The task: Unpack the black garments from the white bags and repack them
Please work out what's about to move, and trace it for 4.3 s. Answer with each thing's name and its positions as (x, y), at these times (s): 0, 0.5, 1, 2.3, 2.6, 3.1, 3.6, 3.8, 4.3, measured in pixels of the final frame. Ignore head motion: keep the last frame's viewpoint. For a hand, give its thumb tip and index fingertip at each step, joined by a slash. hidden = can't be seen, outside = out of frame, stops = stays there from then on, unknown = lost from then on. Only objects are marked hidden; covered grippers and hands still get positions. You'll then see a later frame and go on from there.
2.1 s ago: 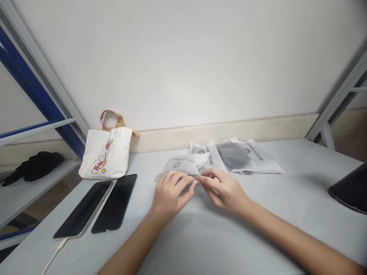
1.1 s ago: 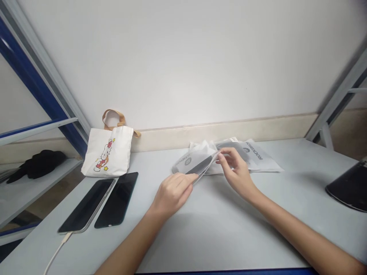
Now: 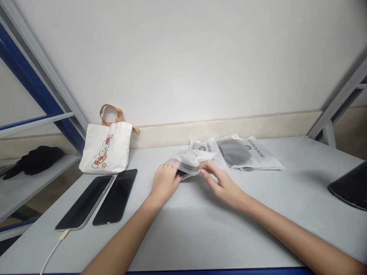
frosted white Rockbros zip bag: (190, 163) (186, 155) (140, 174) stops
black fabric garment: (185, 169) (182, 169) (203, 191) (209, 215) (207, 218) (214, 219) (213, 224) (214, 226) (215, 228)
left hand: (182, 173)/(183, 165) (181, 174)/(180, 174) (193, 196)/(196, 176) (172, 188)/(183, 168) (175, 186)/(184, 177) (211, 204)/(208, 181) (137, 188)/(143, 171) (190, 224)/(190, 193) (195, 239)/(189, 199)
right hand: (203, 171)/(198, 173) (207, 156)/(203, 156) (200, 170)/(192, 163) (228, 200)/(218, 190) (231, 216)/(214, 198) (212, 180)/(211, 183) (227, 217)/(217, 187) (229, 223)/(219, 189) (226, 205)/(221, 178)

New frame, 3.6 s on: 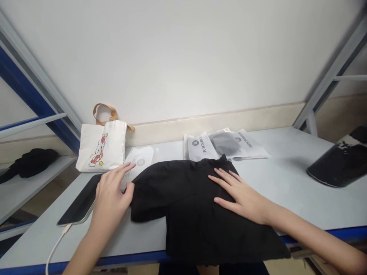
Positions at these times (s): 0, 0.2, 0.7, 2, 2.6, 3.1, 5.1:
black fabric garment: (204, 206) (205, 209) (207, 211) (220, 214) (210, 209) (207, 215) (210, 174)
left hand: (133, 180)/(138, 164) (183, 208)/(184, 181) (189, 221)/(183, 188) (192, 188)/(192, 172) (168, 168)/(166, 152) (155, 199)/(166, 183) (196, 161)/(186, 140)
right hand: (217, 200)/(209, 176) (218, 206)/(210, 177) (217, 190)/(212, 168) (222, 181)/(216, 164) (234, 165)/(234, 155) (248, 195)/(234, 189) (187, 206)/(192, 174)

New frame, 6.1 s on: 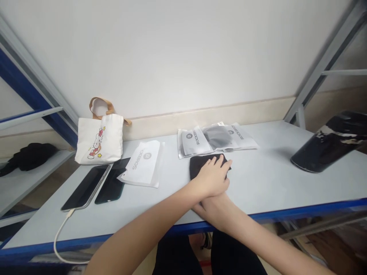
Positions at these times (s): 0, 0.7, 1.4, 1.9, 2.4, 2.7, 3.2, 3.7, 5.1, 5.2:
frosted white Rockbros zip bag: (142, 163) (142, 163) (144, 153) (160, 148) (161, 148) (163, 150) (165, 155) (161, 152) stops
black fabric garment: (206, 167) (210, 175) (216, 209) (175, 171) (175, 162) (173, 164) (171, 163) (168, 163) (170, 157) (169, 154)
left hand: (228, 177)/(231, 160) (216, 201)/(224, 197) (152, 157)/(159, 150) (163, 157)/(167, 152) (169, 161)/(174, 155) (170, 162)/(177, 156) (174, 165)/(181, 162) (165, 161)/(170, 157) (156, 179)/(168, 170) (159, 174)/(164, 173)
right hand: (189, 198)/(189, 177) (218, 198)/(209, 174) (245, 224)/(216, 204) (197, 171)/(181, 168) (182, 162)/(173, 158) (177, 163)/(172, 161) (174, 170)/(175, 169) (171, 171)/(172, 168) (176, 164)/(176, 161) (175, 164)/(177, 165)

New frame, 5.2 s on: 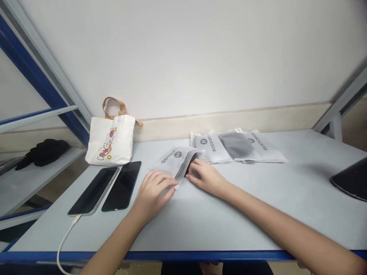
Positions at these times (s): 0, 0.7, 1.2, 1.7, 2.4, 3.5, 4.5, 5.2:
frosted white Rockbros zip bag: (175, 162) (175, 166) (179, 172) (160, 138) (152, 153) (146, 156) stops
black fabric garment: (183, 164) (181, 164) (183, 172) (164, 137) (156, 153) (153, 153) stops
frosted white Rockbros zip bag: (210, 147) (210, 147) (210, 147) (210, 147) (211, 147) (184, 160) (205, 156) (193, 162)
black fabric garment: hidden hidden hidden hidden hidden (179, 161) (203, 154) (190, 162)
left hand: (171, 186)/(177, 185) (170, 187)/(176, 186) (172, 195)/(179, 197) (148, 153)/(158, 135) (148, 168)/(153, 151) (182, 175)/(187, 172) (170, 163)/(176, 159) (174, 169)/(180, 163)
right hand: (189, 175)/(190, 176) (187, 181)/(181, 181) (208, 151)/(206, 151) (210, 149)/(208, 141) (209, 164)/(199, 156) (197, 176)/(186, 172) (232, 143)/(226, 140) (209, 162)/(202, 159)

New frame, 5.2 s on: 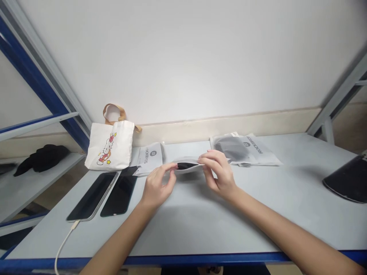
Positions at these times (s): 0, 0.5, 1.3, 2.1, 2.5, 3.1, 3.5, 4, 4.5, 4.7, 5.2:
frosted white Rockbros zip bag: (189, 166) (191, 169) (192, 158) (185, 155) stops
black fabric garment: (187, 166) (181, 171) hidden (188, 183) (198, 182) (205, 204) (197, 210) (205, 213) (206, 210) stops
left hand: (172, 172)/(177, 166) (180, 175)/(172, 171) unknown
right hand: (205, 166)/(197, 162) (202, 170)/(194, 168) (212, 150)/(207, 147) (198, 183)/(188, 177) (217, 165)/(209, 166) (232, 194)/(223, 192) (242, 252)/(239, 252) (232, 203)/(229, 196) (234, 196)/(229, 193) stops

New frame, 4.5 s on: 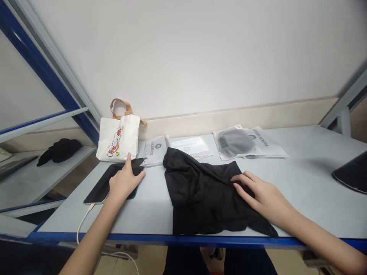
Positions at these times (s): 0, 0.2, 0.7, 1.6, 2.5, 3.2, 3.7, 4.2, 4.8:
left hand: (144, 168)/(129, 153) (133, 174)/(128, 163) (116, 172)/(114, 161) (117, 184)/(120, 174) (178, 201)/(183, 182) (182, 201)/(193, 181) (162, 213)/(169, 190) (183, 187)/(176, 168) (166, 177)/(166, 164)
right hand: (237, 185)/(232, 183) (238, 185)/(233, 183) (237, 186)/(233, 184) (236, 186)/(232, 183) (234, 189)/(230, 173) (213, 185)/(208, 168) unknown

